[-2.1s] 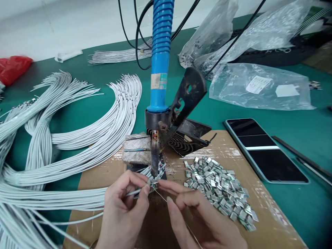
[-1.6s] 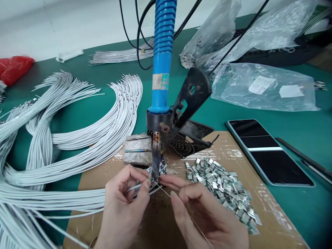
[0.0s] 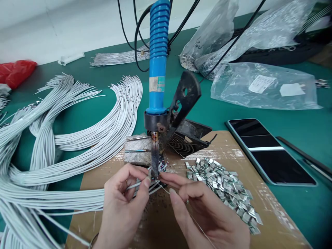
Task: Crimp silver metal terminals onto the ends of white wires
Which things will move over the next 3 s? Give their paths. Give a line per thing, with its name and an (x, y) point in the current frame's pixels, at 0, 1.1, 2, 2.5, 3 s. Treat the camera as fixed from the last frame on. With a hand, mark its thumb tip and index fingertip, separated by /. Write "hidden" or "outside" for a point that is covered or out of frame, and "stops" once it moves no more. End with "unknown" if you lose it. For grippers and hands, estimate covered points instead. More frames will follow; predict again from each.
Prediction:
thin solder wire: (169, 193) (189, 217) (190, 218) (190, 221) (190, 221)
left hand: (149, 178)/(149, 185) (146, 178)/(149, 185) (152, 184)/(150, 188) (148, 182)/(149, 188) (151, 185)/(150, 189)
right hand: (171, 190)/(175, 208) (169, 192)/(173, 207) (168, 192)/(171, 203) (166, 192)/(169, 201) (167, 190)/(167, 198)

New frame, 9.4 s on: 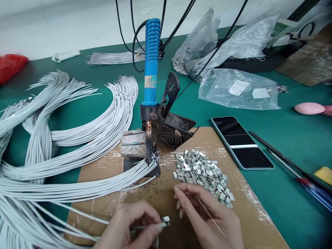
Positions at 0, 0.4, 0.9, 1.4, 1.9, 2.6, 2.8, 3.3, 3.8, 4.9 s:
white cable: (140, 227) (140, 199) (139, 206) (141, 207) (148, 204) (146, 207) (145, 207) (148, 211) (146, 204) (149, 206)
thin solder wire: (210, 216) (182, 211) (182, 213) (197, 210) (185, 212) (188, 221) (189, 223) (162, 195) (182, 210) (181, 210)
left hand: (163, 225)/(159, 232) (152, 191)/(147, 201) (155, 195)/(147, 207) (159, 199)/(151, 209) (151, 198)/(150, 218) (150, 198)/(145, 224) (150, 199)/(144, 223) (151, 202)/(145, 228) (149, 199)/(146, 216) (154, 204)/(149, 217)
right hand: (175, 190)/(174, 191) (155, 195)/(148, 195) (155, 197)/(147, 194) (171, 190)/(164, 184) (155, 197)/(147, 205) (174, 191)/(165, 190) (159, 204)/(148, 194) (165, 210)/(152, 204) (156, 199)/(150, 196) (158, 201)/(153, 202)

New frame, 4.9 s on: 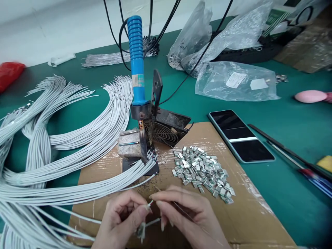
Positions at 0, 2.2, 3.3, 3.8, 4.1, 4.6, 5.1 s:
white cable: (147, 205) (135, 207) (137, 210) (136, 208) stops
thin solder wire: (179, 207) (178, 214) (188, 217) (176, 184) (190, 211) (191, 211) (190, 214)
left hand: (151, 203)/(148, 216) (155, 194)/(147, 204) (157, 204)/(150, 210) (156, 203)/(151, 208) (157, 200)/(148, 206) (159, 200)/(148, 208) (161, 200)/(148, 207)
right hand: (156, 200)/(151, 201) (155, 202)/(146, 198) (165, 200)/(149, 198) (183, 200)/(165, 195) (163, 196)/(153, 197) (163, 198)/(155, 202) (162, 200)/(155, 206)

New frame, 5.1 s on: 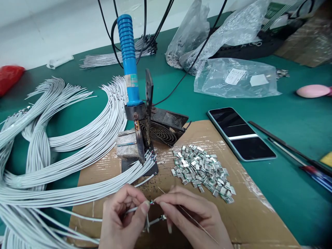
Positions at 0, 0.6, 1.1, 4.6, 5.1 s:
white cable: (133, 210) (133, 209) (134, 206) (128, 175) (127, 175)
left hand: (158, 201)/(146, 208) (157, 202)/(146, 208) (152, 202)/(147, 208) (142, 168)/(140, 173) (141, 168)/(140, 174)

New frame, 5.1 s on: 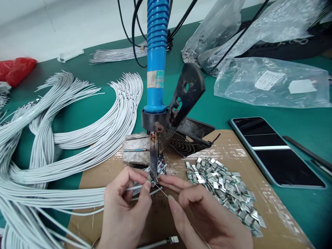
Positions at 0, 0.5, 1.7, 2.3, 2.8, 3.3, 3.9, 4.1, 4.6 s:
thin solder wire: hidden hidden (166, 194) (164, 193) (164, 192) (164, 192) (192, 226) stops

